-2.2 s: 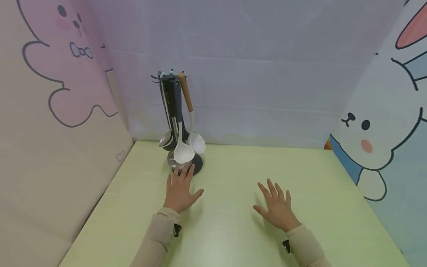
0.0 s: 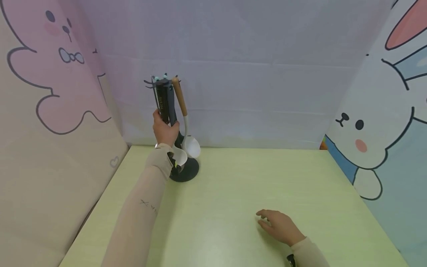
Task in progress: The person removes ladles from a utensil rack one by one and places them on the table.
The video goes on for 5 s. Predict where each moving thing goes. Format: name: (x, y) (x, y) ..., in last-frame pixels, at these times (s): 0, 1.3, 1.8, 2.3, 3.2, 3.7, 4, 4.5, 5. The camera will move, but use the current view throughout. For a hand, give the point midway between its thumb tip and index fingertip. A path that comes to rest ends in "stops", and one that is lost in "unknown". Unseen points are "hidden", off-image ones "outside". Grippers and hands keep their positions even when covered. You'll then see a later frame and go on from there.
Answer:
black utensil rack with dark-handled ladles: (172, 128) (176, 143) (181, 159) stops
white ladle with wooden handle: (185, 119) (192, 137) (197, 155) (195, 155) (194, 157) (195, 156) (196, 156) (203, 156) (212, 151)
dark ladle with mint handle: hidden (182, 126) (188, 142) (187, 143) (187, 143) (187, 142) stops
left hand: (168, 114) (174, 128) (178, 144) (177, 147) (176, 148) stops
right hand: (256, 220) (256, 222) (256, 222) (252, 215) (200, 188) (195, 186) (198, 184) (205, 187) (213, 182)

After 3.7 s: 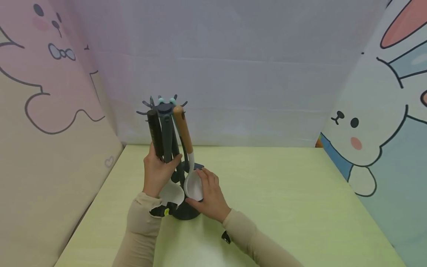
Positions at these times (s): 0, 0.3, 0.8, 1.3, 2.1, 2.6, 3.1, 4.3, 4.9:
white ladle with wooden handle: (191, 155) (192, 155) (199, 155) (209, 150) (267, 131) (296, 135) (318, 150) (332, 170) (327, 173)
right hand: (191, 185) (194, 183) (201, 186) (209, 181) (258, 164) (292, 169) (315, 183) (340, 204) (336, 203)

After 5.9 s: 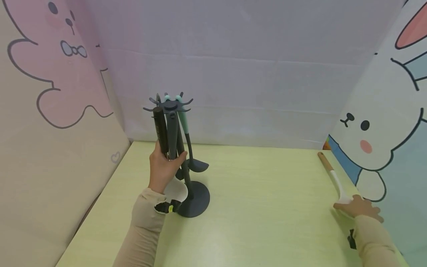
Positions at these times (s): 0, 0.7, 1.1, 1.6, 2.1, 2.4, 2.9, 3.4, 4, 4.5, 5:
dark ladle with mint handle: (187, 136) (188, 137) (189, 135) (194, 135) (197, 136) (198, 140) (200, 144) (200, 143) (203, 143) (205, 140) (208, 138)
left hand: (178, 147) (175, 139) (174, 137) (174, 137) (175, 138) (174, 140) stops
right hand: (344, 202) (303, 173) (261, 174) (235, 171) (220, 167) (214, 166) (206, 169) (205, 174) (209, 172) (214, 167) (218, 164)

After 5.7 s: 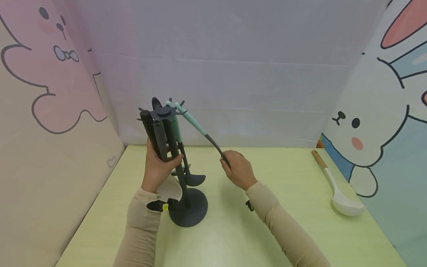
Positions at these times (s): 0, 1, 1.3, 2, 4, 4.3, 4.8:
dark ladle with mint handle: (207, 136) (245, 118) (259, 120) (290, 128) (302, 172) stops
right hand: (220, 160) (246, 151) (259, 151) (291, 156) (307, 190) stops

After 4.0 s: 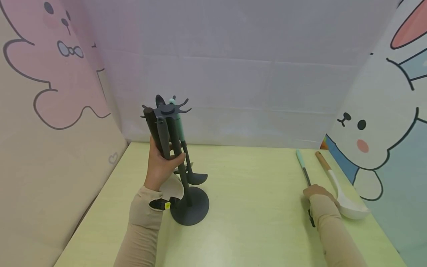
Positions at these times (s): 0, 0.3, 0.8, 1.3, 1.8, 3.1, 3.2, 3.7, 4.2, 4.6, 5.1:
left hand: (174, 143) (174, 143) (173, 144) (172, 145) (169, 138) (166, 132) stops
right hand: (310, 191) (309, 192) (308, 192) (308, 194) (308, 192) (252, 172) (250, 172) (244, 173) (226, 174) (210, 172) (193, 167)

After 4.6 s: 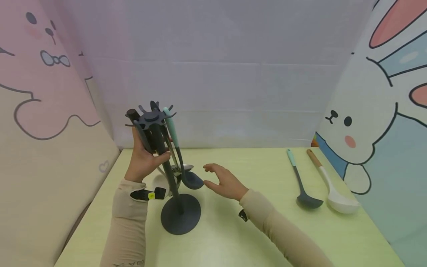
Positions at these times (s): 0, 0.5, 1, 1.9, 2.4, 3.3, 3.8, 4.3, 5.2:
dark ladle with mint handle: (178, 150) (178, 150) (177, 150) (186, 148) (188, 146) (192, 143) (208, 134) (228, 132) (265, 131)
right hand: (203, 175) (186, 171) (179, 174) (192, 172) (195, 169) (200, 164) (210, 160) (229, 154) (265, 153)

